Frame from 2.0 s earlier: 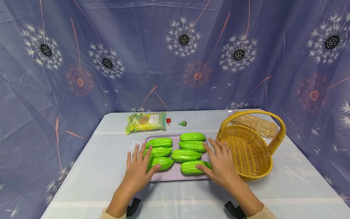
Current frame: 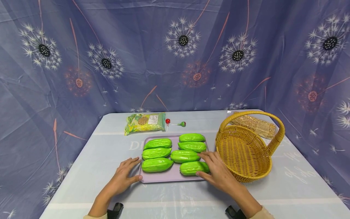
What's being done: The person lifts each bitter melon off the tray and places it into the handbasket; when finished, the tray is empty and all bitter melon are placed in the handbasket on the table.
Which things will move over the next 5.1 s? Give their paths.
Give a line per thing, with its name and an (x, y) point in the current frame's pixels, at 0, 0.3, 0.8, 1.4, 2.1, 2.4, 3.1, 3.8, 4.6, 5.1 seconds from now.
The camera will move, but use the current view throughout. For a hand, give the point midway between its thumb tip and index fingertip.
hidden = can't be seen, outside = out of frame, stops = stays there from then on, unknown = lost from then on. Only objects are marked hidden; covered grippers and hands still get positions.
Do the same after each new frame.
green bitter melon: (194, 168) (194, 168) (194, 169) (194, 169) (194, 168) (198, 164) (221, 150) (236, 142) (239, 133) (238, 131)
right hand: (198, 165) (197, 167) (198, 169) (197, 170) (198, 169) (203, 165) (227, 151) (243, 143) (245, 133) (244, 131)

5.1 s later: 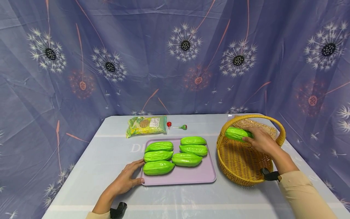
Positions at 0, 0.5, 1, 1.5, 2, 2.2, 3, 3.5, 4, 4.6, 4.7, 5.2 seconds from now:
green bitter melon: (240, 134) (239, 136) (238, 141) (237, 143) (237, 143) (238, 143) stops
right hand: (245, 134) (244, 136) (242, 140) (241, 141) (239, 142) (239, 142) (241, 141) (241, 137) (237, 140) (227, 148) (224, 150) (206, 161)

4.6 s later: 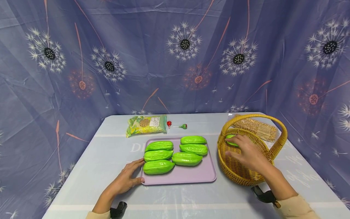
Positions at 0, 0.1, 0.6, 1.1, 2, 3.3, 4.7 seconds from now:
green bitter melon: (187, 159) (187, 159) (187, 159) (187, 159) (187, 159) (198, 155) (239, 147)
right hand: (227, 148) (224, 150) (205, 160) (195, 161) (188, 160) (201, 157) (245, 150)

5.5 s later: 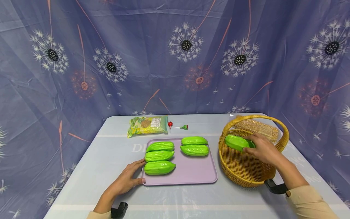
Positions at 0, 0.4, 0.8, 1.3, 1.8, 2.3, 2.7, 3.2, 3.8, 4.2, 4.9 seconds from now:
green bitter melon: (240, 144) (239, 142) (238, 144) (237, 149) stops
right hand: (245, 144) (243, 142) (241, 146) (240, 150) (240, 150) (239, 149) (239, 143) (237, 142) (226, 152) (211, 156) (187, 165)

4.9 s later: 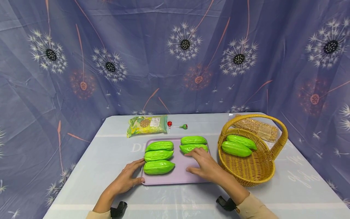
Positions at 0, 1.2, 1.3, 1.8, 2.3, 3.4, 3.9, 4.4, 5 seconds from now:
green bitter melon: (159, 167) (159, 167) (159, 167) (159, 168) (170, 165) (222, 158) (234, 158) (237, 158) (237, 158)
right hand: (186, 164) (162, 168) (162, 168) (162, 168) (175, 166) (229, 161) (241, 161) (245, 160) (245, 160)

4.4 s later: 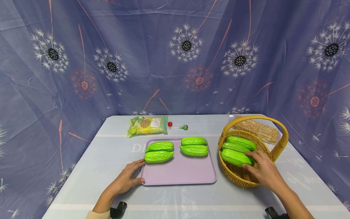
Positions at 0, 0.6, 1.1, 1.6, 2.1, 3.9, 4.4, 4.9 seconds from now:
right hand: (245, 161) (245, 162) (244, 162) (243, 163) (243, 163) (221, 158) (202, 160) (185, 164)

